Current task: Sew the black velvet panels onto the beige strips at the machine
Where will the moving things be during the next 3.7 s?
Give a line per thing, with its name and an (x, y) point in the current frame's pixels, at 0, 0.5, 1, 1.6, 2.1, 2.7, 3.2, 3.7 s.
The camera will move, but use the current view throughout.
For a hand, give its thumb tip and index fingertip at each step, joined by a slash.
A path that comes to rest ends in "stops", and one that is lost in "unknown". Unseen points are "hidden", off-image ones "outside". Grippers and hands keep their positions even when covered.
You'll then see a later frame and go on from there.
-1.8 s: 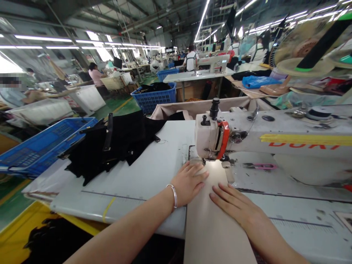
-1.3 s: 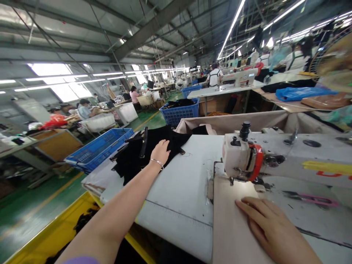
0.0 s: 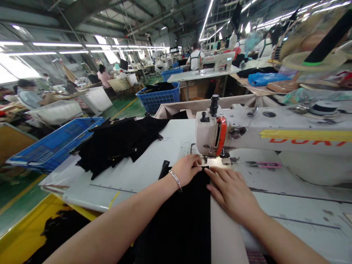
beige strip: (223, 224) (226, 223) (228, 223) (225, 208) (225, 212) (220, 190) (219, 173) (217, 164)
black velvet panel: (181, 220) (190, 218) (190, 218) (187, 203) (185, 201) (185, 178) (185, 160) (184, 145)
left hand: (200, 169)/(200, 167) (200, 162)/(199, 163) (205, 174)/(207, 171) (203, 235)/(213, 208) (195, 249)/(211, 229) (205, 232)/(214, 222) (204, 199)/(210, 197) (201, 174)/(207, 173)
right hand: (211, 187)/(206, 170) (209, 188)/(207, 168) (211, 188)/(208, 171) (216, 221)/(211, 200) outside/(217, 242) (223, 241)/(212, 223) (218, 216)/(211, 199) (212, 192)/(208, 177)

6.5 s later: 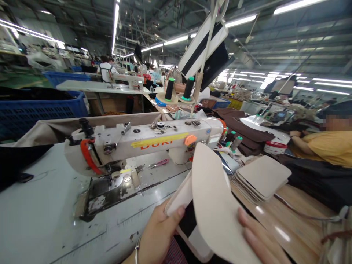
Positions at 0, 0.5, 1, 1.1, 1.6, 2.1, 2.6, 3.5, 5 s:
beige strip with black stripe: (187, 216) (175, 217) (123, 238) (106, 253) (111, 254) (120, 237) (117, 238) (112, 225) (127, 232)
left hand: (183, 206)/(185, 192) (153, 227)/(158, 221) outside/(105, 258) outside/(104, 241) (99, 225)/(111, 207) (105, 206)/(114, 191) (104, 206)/(114, 191) outside (105, 187)/(103, 188)

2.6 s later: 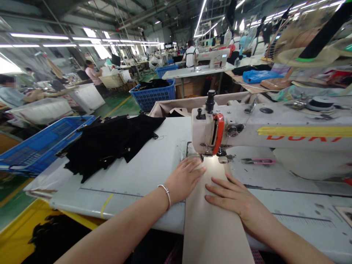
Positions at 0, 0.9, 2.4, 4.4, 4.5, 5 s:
beige strip with black stripe: (212, 216) (204, 199) (223, 220) (219, 200) (217, 189) (214, 172)
black velvet panel: hidden (109, 138) (184, 215) (182, 189) (180, 181) (180, 160)
left hand: (198, 178)/(206, 169) (110, 143)/(118, 135) (197, 161)/(195, 161) (202, 218)/(212, 203) (204, 236)/(212, 220) (202, 202)/(205, 202)
right hand: (220, 209)/(206, 199) (211, 186)/(204, 170) (206, 183)/(203, 165) (223, 247)/(209, 234) (221, 238)/(208, 226) (214, 212)/(206, 200)

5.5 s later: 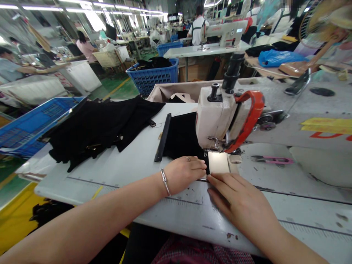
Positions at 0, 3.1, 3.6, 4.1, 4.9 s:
beige strip: hidden (222, 233) (210, 214) (208, 207) (203, 200)
left hand: (202, 176)/(207, 176) (197, 189)/(206, 180) (203, 178)/(211, 167) (192, 166)/(200, 157) (88, 127)/(89, 125)

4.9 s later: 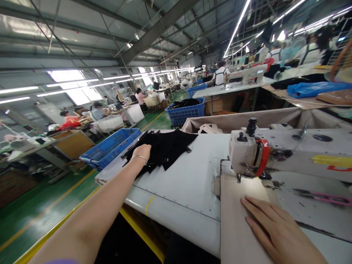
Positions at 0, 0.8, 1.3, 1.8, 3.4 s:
beige strip: (243, 227) (256, 255) (272, 257) (273, 256) (264, 219)
black velvet panel: (154, 149) (201, 230) (219, 235) (222, 233) (219, 195)
left hand: (151, 150)/(151, 148) (215, 180)/(213, 176) (234, 182)/(234, 182) (238, 192)/(242, 188) (247, 259)/(257, 254)
right hand: (250, 225)/(244, 203) (249, 206)/(242, 190) (245, 207)/(243, 187) (246, 208)/(243, 190) unknown

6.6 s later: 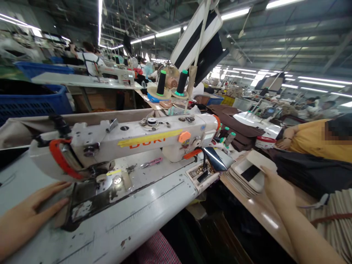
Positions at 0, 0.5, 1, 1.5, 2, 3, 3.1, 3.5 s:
beige strip with black stripe: (253, 170) (206, 198) (97, 261) (101, 247) (105, 230) (107, 252) (113, 249) (124, 237)

